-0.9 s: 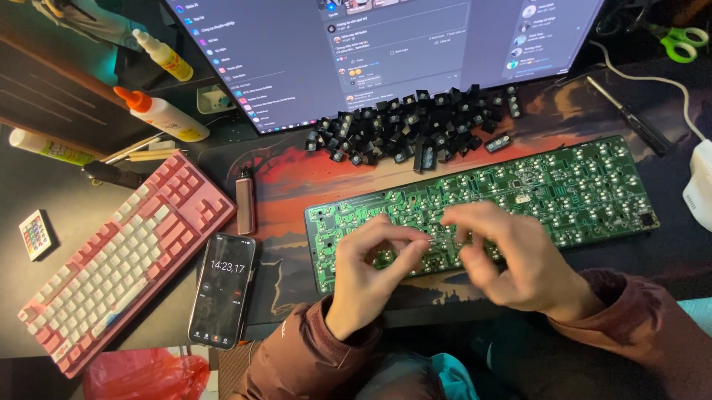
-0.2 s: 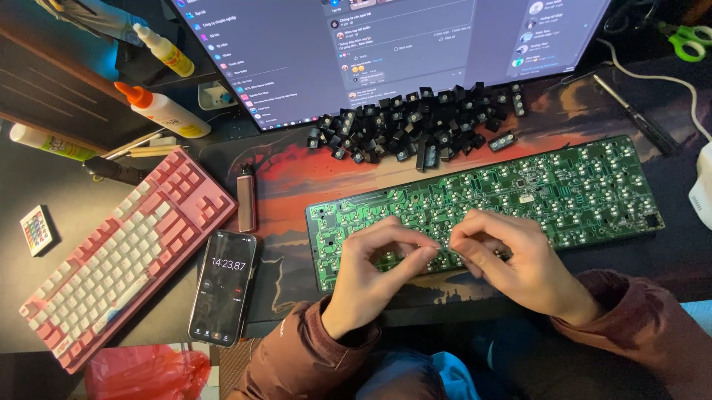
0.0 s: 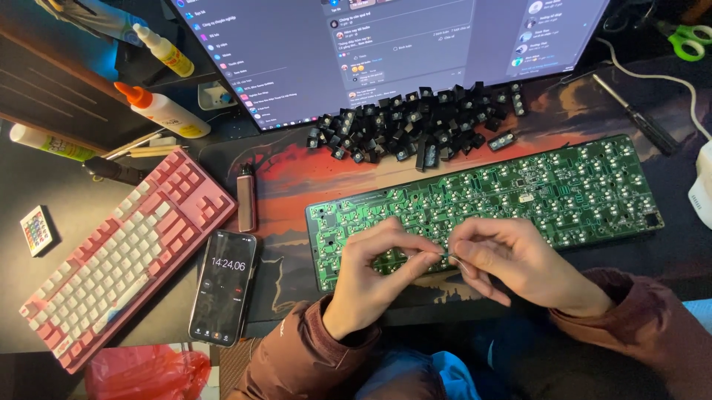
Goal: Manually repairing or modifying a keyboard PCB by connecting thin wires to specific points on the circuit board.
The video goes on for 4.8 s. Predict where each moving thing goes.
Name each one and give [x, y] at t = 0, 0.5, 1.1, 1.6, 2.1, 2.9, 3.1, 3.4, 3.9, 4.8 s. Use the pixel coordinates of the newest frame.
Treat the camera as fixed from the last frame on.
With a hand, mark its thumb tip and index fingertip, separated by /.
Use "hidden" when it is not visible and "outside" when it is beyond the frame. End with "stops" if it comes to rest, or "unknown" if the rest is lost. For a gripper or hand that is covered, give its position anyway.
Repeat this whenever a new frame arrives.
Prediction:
thin wire with small white connector: [446, 254] [440, 241] [436, 248] [451, 261] [449, 253] [451, 244] [454, 248] stops
left hand: [441, 256]/[439, 248] [432, 245]/[432, 240] [433, 252]/[438, 257] [439, 261]/[442, 256] [437, 258]/[432, 246] [429, 249]/[425, 245] [429, 259]/[421, 249] [428, 268]/[421, 263] [428, 256]/[433, 235] [425, 261]/[419, 260]
right hand: [460, 246]/[450, 267] [456, 244]/[444, 234] [454, 267]/[447, 247] [460, 255]/[458, 263] [467, 245]/[482, 276] [475, 239]/[478, 269] [479, 239]/[478, 266] [480, 240]/[482, 266] [480, 242]/[481, 265] [482, 236]/[483, 260]

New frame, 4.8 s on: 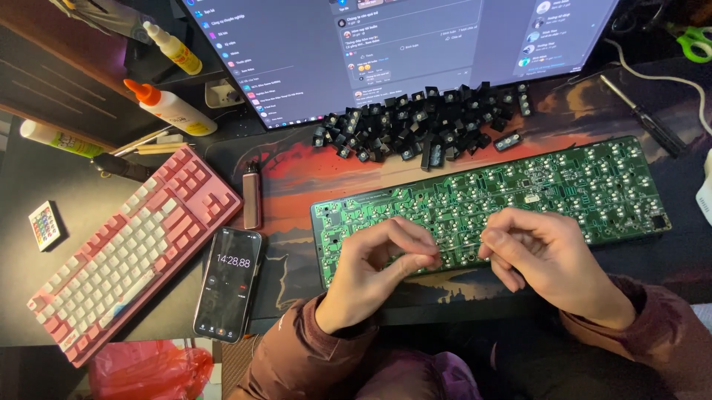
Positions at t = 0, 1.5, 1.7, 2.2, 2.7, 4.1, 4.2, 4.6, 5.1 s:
left hand: [429, 260]/[423, 259] [436, 245]/[471, 308] [440, 256]/[431, 313] [431, 247]/[442, 244] [439, 273]/[444, 261] [420, 245]/[428, 232] [419, 251]/[428, 236] [432, 250]/[440, 234] [432, 250]/[434, 236]
right hand: [486, 236]/[487, 260] [484, 245]/[481, 256] [488, 249]/[488, 258] [486, 240]/[490, 260] [485, 240]/[487, 260] [483, 232]/[482, 257] [478, 234]/[482, 261] [488, 242]/[478, 256] [680, 83]/[665, 104]

